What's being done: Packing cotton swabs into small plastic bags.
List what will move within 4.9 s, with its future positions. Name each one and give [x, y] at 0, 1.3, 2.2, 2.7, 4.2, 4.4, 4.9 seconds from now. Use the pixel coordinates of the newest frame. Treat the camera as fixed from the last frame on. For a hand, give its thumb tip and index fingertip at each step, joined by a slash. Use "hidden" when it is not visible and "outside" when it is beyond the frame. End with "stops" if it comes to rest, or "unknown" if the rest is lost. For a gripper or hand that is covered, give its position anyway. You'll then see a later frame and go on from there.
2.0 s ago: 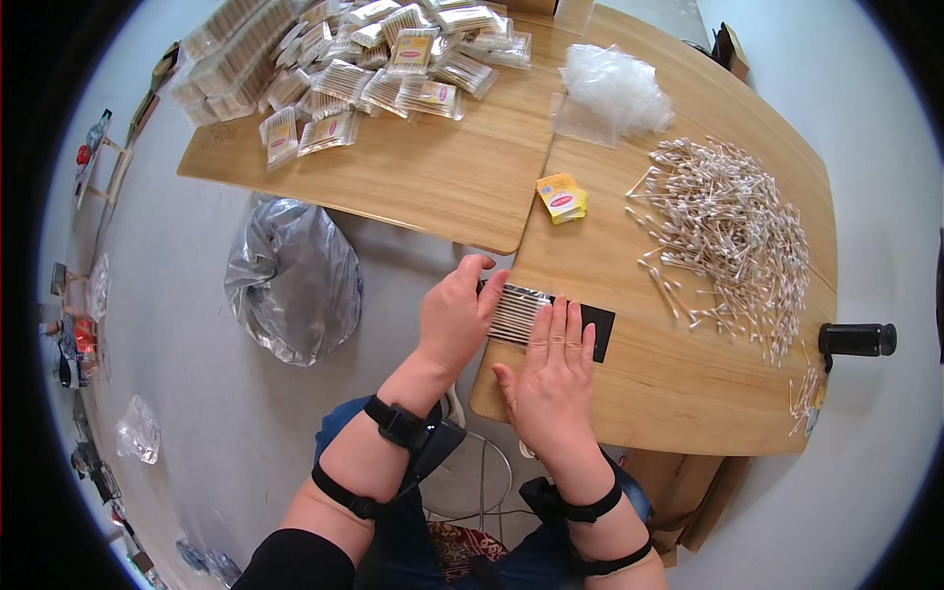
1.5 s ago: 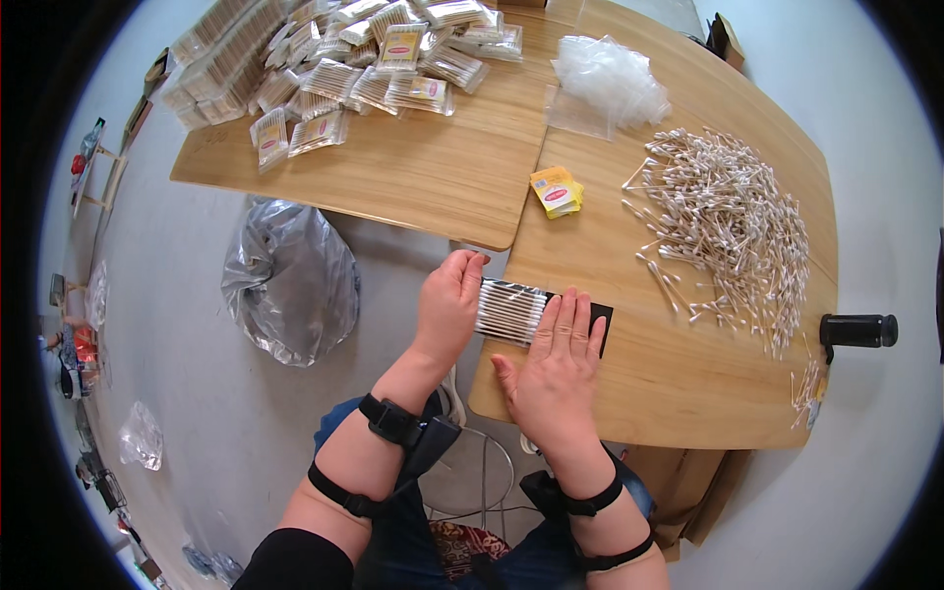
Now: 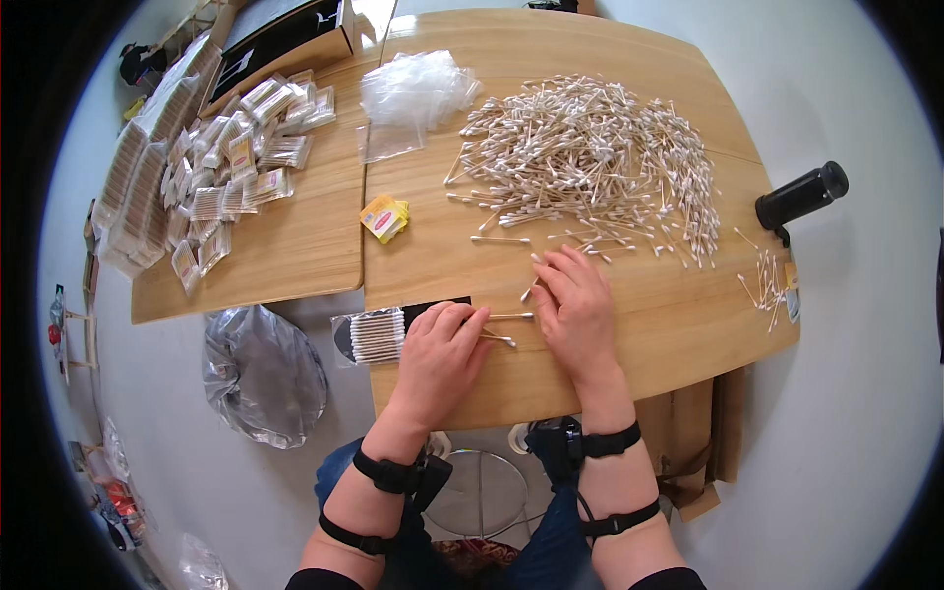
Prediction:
left hand: [485, 343]/[485, 308] [499, 344]/[501, 334] [488, 318]/[486, 302] [474, 308]/[485, 285] [488, 320]/[485, 315] [484, 313]/[479, 309] [487, 309]/[483, 306]
right hand: [541, 290]/[539, 266] [570, 296]/[575, 289] [552, 304]/[554, 303] [568, 306]/[566, 297] [547, 309]/[547, 310] [543, 314]/[544, 314] [529, 326]/[535, 323]

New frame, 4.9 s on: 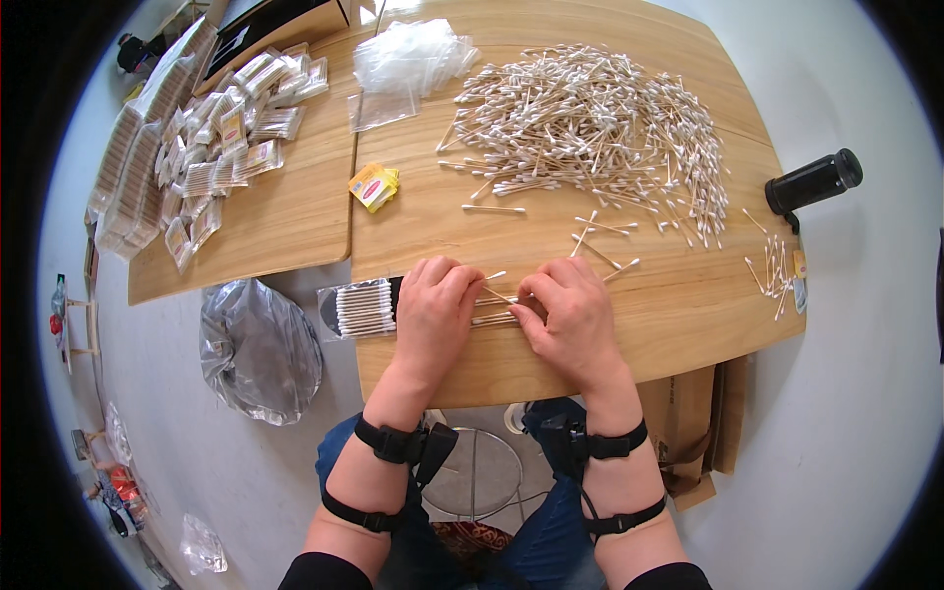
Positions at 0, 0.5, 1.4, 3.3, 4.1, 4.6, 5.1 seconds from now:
left hand: [480, 283]/[475, 279] [477, 286]/[473, 280] [493, 301]/[490, 299] [379, 258]/[380, 245] [426, 256]/[429, 251] [485, 281]/[491, 268] [470, 273]/[478, 242]
right hand: [524, 302]/[530, 299] [522, 287]/[528, 284] [630, 276]/[626, 257] [531, 258]/[523, 249] [510, 279]/[489, 263] [544, 265]/[534, 250] [553, 257]/[533, 238]

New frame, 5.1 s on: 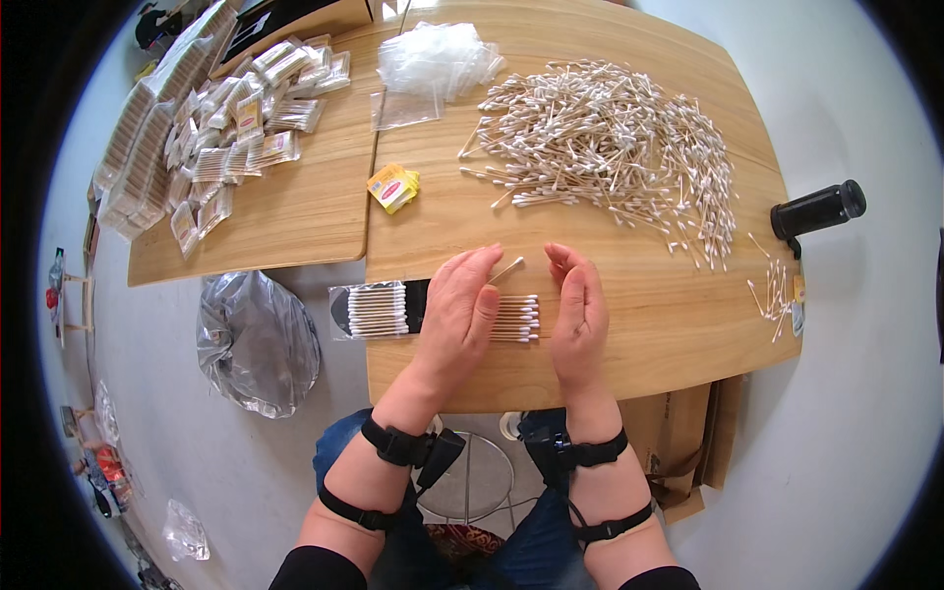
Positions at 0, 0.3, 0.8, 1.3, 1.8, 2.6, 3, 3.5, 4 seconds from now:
clear plastic bag of cotton swabs: [370, 311] [370, 311] [370, 311] [375, 311] [380, 309] [364, 309] [367, 309] [349, 304] [349, 304]
bunch of cotton swabs: [509, 317] [507, 316] [498, 318] [501, 315] [464, 306] [426, 307] hidden hidden hidden
left hand: [488, 281]/[494, 251] [495, 289]/[511, 275] [446, 283]/[490, 250] [360, 270]/[363, 264] [370, 283]/[365, 279] [348, 267]/[363, 288] [353, 266]/[361, 296] [364, 252]/[359, 242] [413, 247]/[411, 214]
right hand: [568, 271]/[549, 250] [575, 272]/[555, 253] [526, 295]/[517, 261] [500, 340]/[525, 278] [468, 332]/[479, 271] [429, 339]/[459, 264] unknown

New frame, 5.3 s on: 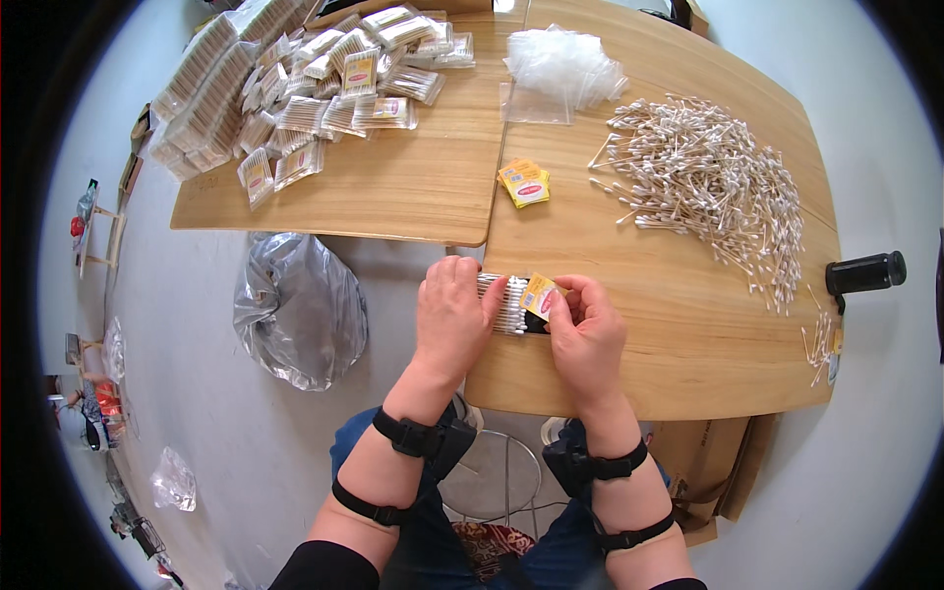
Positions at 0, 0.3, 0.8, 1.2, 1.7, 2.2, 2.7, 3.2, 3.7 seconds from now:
yellow label card: [541, 296] [532, 298] [541, 293] [527, 303] [525, 308] [511, 305] [499, 304] stops
left hand: [498, 279]/[476, 271] [497, 280]/[476, 273] [496, 277]/[477, 272] [496, 276]/[477, 274] [498, 277]/[478, 275] [477, 264]/[464, 267] [462, 257]/[456, 264] stops
right hand: [551, 294]/[555, 284] [545, 296]/[549, 286] [552, 291]/[556, 283] [541, 297]/[543, 290] [534, 302]/[536, 295] [523, 298]/[534, 283] [514, 300]/[529, 283] [525, 303]/[532, 281] [523, 303]/[531, 278]

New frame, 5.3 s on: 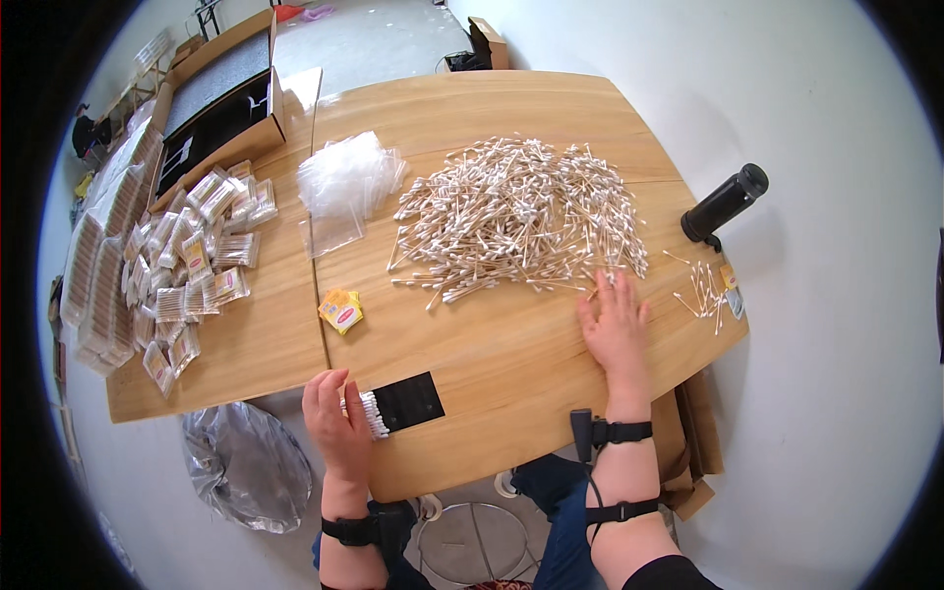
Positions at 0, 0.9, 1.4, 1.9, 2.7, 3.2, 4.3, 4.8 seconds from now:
bunch of cotton swabs: [602, 276] [452, 340] [481, 362] [455, 369] [454, 373] [450, 375] [459, 382] [460, 383]
left hand: [349, 385]/[342, 375] [437, 379]/[430, 351] [449, 399]/[455, 387] [425, 387]/[429, 369] [435, 396]/[443, 392] [434, 401]/[442, 398] [449, 405]/[445, 399] [447, 401]/[447, 392]
right hand: [580, 301]/[603, 272] [488, 357]/[480, 325] [523, 348]/[513, 331] [491, 384]/[495, 379] [483, 383]/[478, 383] [476, 379]/[471, 376] [489, 377]/[495, 374] [490, 376]/[497, 375]

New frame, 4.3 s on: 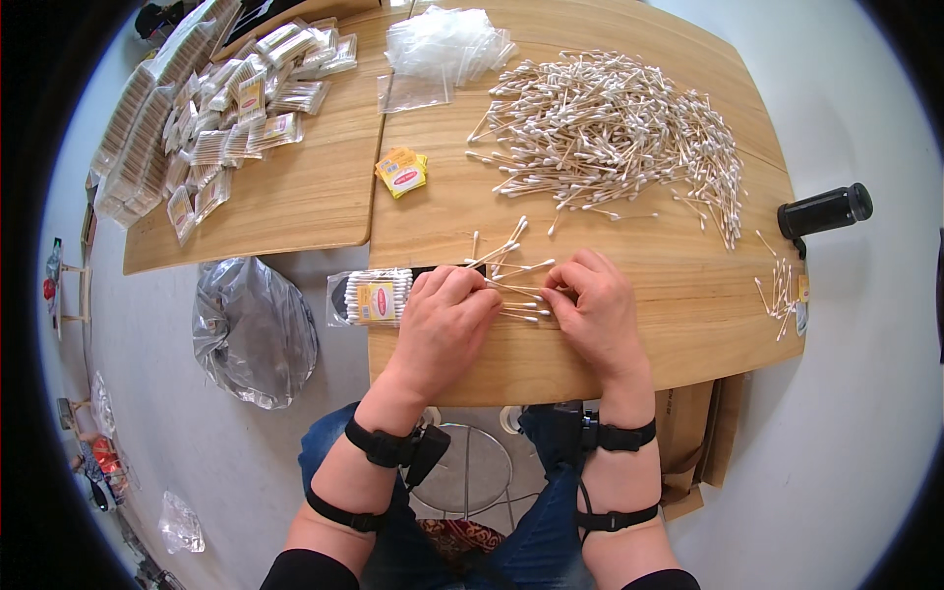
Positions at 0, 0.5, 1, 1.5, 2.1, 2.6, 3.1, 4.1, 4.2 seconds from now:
left hand: [494, 310]/[493, 302] [494, 305]/[498, 294] [489, 299]/[487, 290] [468, 275]/[470, 260] [454, 266]/[467, 246] [497, 272]/[502, 246] [491, 280]/[503, 269] stops
right hand: [549, 292]/[557, 291] [550, 292]/[559, 292] [546, 299]/[552, 295] [545, 298]/[550, 289] [571, 275]/[575, 273] [560, 272]/[561, 267] [554, 275]/[555, 265] [543, 283]/[548, 278] [542, 282]/[547, 277]

